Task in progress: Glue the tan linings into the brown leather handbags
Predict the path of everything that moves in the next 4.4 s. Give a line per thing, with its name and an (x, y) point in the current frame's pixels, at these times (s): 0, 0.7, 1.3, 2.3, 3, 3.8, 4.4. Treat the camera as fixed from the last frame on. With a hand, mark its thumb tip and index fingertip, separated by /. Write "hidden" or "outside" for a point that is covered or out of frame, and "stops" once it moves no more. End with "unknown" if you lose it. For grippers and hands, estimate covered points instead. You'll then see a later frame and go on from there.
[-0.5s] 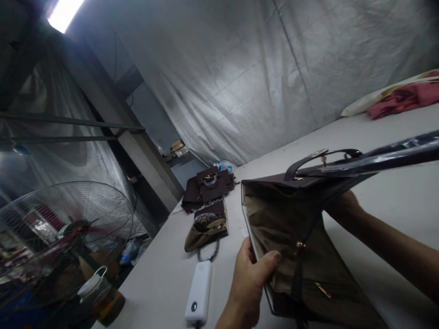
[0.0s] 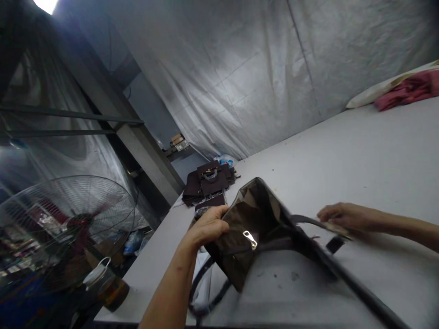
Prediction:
brown leather handbag with tan lining: (264, 230) (283, 237) (278, 239) (285, 245) (287, 243) (280, 235) (280, 236)
left hand: (226, 232)/(240, 218) (239, 237)/(233, 215) (232, 227)/(236, 221) (233, 230)/(236, 220) (233, 225)/(237, 221) (231, 225)/(235, 228) (246, 224)/(241, 220)
right hand: (327, 217)/(322, 221) (261, 206)/(260, 202) (257, 200)/(260, 205) (238, 222)/(244, 227) (239, 218)/(246, 221) (263, 192)/(257, 189) (262, 191)/(261, 198)

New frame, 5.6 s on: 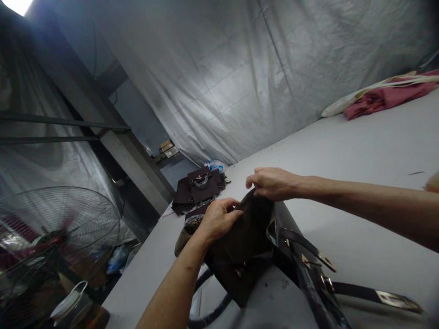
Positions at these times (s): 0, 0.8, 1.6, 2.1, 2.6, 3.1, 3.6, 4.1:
brown leather handbag with tan lining: (257, 247) (258, 251) (261, 255) (262, 254) (259, 256) (261, 258) (261, 257) (265, 257)
left hand: (242, 214)/(245, 210) (246, 202)/(246, 203) (246, 205)/(245, 207) (247, 205)/(246, 207) (248, 205)/(248, 207) (249, 205)/(249, 208) (250, 206)/(255, 202) (255, 197)/(249, 203)
right hand: (257, 192)/(248, 190) (261, 195)/(251, 192) (262, 193)/(257, 196) (261, 193)/(263, 199) (260, 192)/(259, 196) (259, 195)/(256, 200) (258, 193)/(256, 197) (254, 189)/(250, 193)

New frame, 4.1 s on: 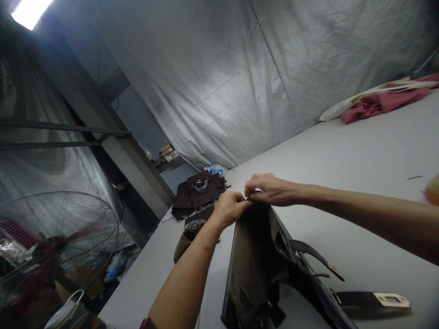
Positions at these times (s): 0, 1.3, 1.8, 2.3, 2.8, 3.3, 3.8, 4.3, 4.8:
brown leather handbag with tan lining: (264, 265) (268, 251) (269, 256) (275, 257) (272, 259) (276, 260) (277, 260) (279, 252) (284, 256)
left hand: (253, 202)/(248, 209) (230, 203)/(228, 206) (228, 203)/(226, 209) (227, 204)/(225, 210) (227, 204)/(225, 210) (227, 204)/(225, 209) (232, 206)/(227, 206) (230, 222)/(232, 211) (237, 218)/(239, 209)
right hand: (252, 195)/(248, 198) (287, 214)/(279, 216) (268, 206)/(261, 193) (260, 198)/(259, 199) (250, 197)/(256, 198) (236, 204)/(240, 201) (241, 200)/(242, 204) (253, 202)/(256, 204) (249, 206)/(241, 202)

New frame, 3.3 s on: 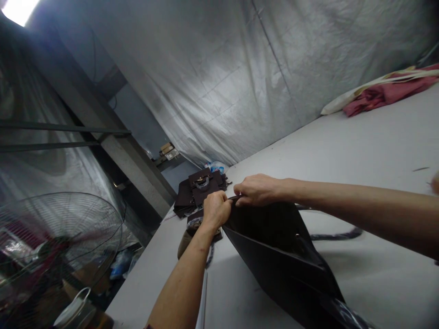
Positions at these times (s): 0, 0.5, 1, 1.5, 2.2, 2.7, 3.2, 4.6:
brown leather handbag with tan lining: (281, 256) (282, 256) (285, 247) (290, 251) (291, 252) (297, 253) (297, 252) (293, 248)
left hand: (230, 201)/(229, 206) (235, 202)/(230, 203) (234, 219)/(236, 207) (241, 215)/(242, 205) (242, 207)/(241, 207) (244, 206)/(245, 206) (245, 204)/(243, 206) (255, 202)/(255, 202)
right hand: (239, 201)/(244, 198) (244, 197)/(245, 200) (257, 198)/(260, 200) (253, 203)/(245, 199) (249, 201)/(252, 203) (253, 199)/(253, 205) (248, 196)/(257, 198) (264, 198)/(271, 200)

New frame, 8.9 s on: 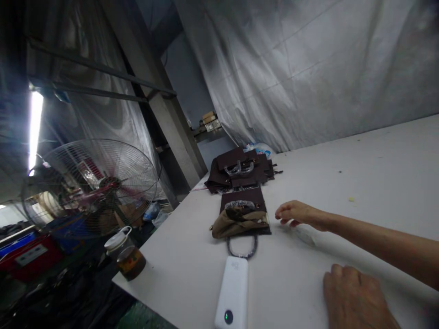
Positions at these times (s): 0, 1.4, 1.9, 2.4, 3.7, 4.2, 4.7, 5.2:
brown leather handbag with tan lining: (241, 215) (236, 212) (269, 189) outside (406, 252) (411, 243) (383, 277) (393, 294)
left hand: (395, 320)/(388, 292) (261, 207)/(259, 209) (264, 149)/(258, 153) outside (359, 263)/(349, 242) (423, 249)/(361, 209) (422, 281)/(362, 233) (412, 264)/(365, 235)

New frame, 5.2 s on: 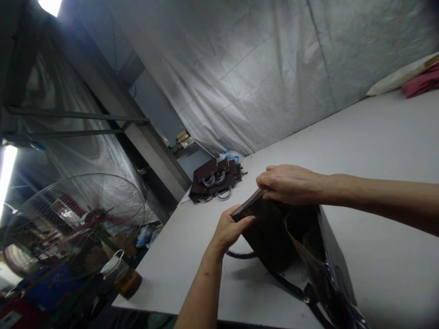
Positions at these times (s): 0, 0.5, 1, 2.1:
left hand: (257, 219)/(254, 211) (252, 213)/(253, 208) (248, 207)/(253, 213) (247, 209)/(253, 210)
right hand: (266, 195)/(268, 194) (261, 195)/(266, 198) (265, 192)/(268, 195) (267, 180)/(259, 182)

